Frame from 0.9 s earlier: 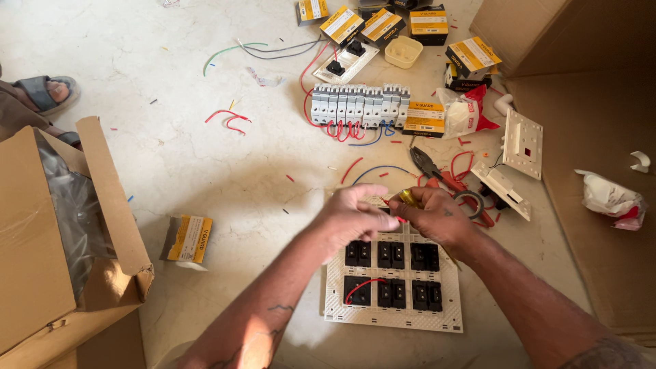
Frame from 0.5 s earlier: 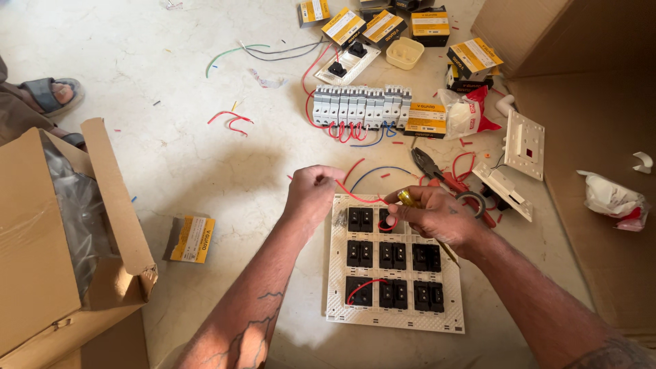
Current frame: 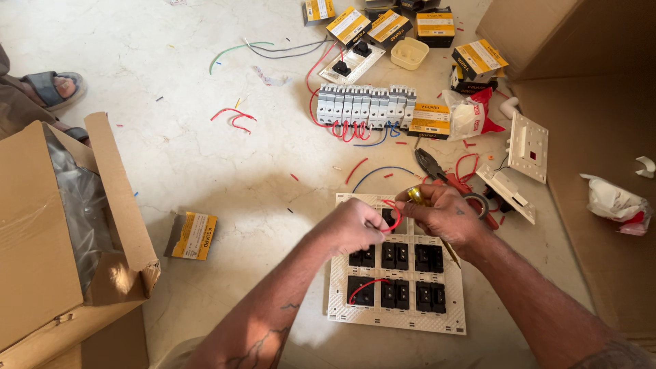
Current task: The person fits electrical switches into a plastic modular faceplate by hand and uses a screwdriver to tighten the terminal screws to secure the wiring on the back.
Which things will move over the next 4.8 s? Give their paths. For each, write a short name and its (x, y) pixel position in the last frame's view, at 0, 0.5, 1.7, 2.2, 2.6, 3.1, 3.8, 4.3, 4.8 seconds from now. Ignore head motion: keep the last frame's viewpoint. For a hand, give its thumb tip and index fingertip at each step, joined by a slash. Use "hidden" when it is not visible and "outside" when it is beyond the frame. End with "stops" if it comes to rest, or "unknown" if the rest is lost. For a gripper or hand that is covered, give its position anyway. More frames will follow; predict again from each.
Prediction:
white modular faceplate with black switches: (396, 259) (396, 259) (396, 259) (396, 259) (396, 258) (396, 258) (387, 247) (379, 234) (372, 224)
yellow-handled screwdriver: (432, 220) (420, 210) (410, 218) (412, 217) (415, 217) (415, 214) (418, 207) (439, 216) (455, 228)
short red jumper wire: (396, 219) (396, 229) (379, 237) (380, 234) (380, 235) (383, 231) (381, 217) (387, 204) (380, 198)
left hand: (383, 239)/(386, 234) (380, 220)/(373, 222) (374, 213)/(369, 213) (377, 211)/(375, 211) (355, 201)/(330, 206) (367, 198)/(362, 205) (366, 195)/(359, 189) (353, 181)/(349, 172) (347, 170)/(339, 164)
right hand: (399, 206)/(398, 206) (394, 216)/(394, 211) (382, 227)/(392, 227) (385, 225)/(397, 228) (391, 225)/(401, 227) (392, 226)/(397, 224) (390, 212)/(396, 212) (432, 161)/(404, 178) (417, 178)/(412, 196)

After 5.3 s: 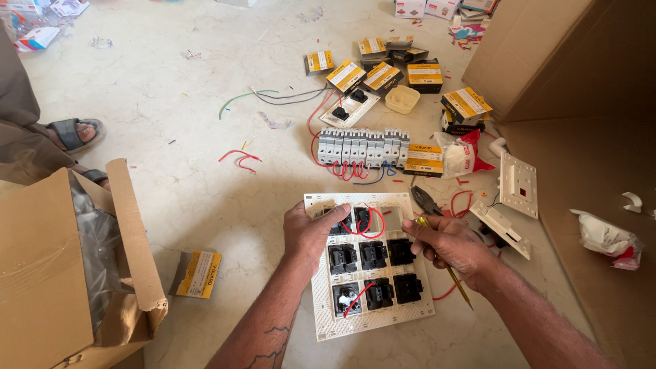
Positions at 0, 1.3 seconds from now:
white modular faceplate with black switches: (370, 261) (369, 242)
yellow-handled screwdriver: (444, 260) (410, 205)
short red jumper wire: (377, 234) (360, 211)
left hand: (346, 209)/(337, 204) (346, 175)/(332, 161)
right hand: (406, 223)/(414, 239) (375, 199)/(378, 191)

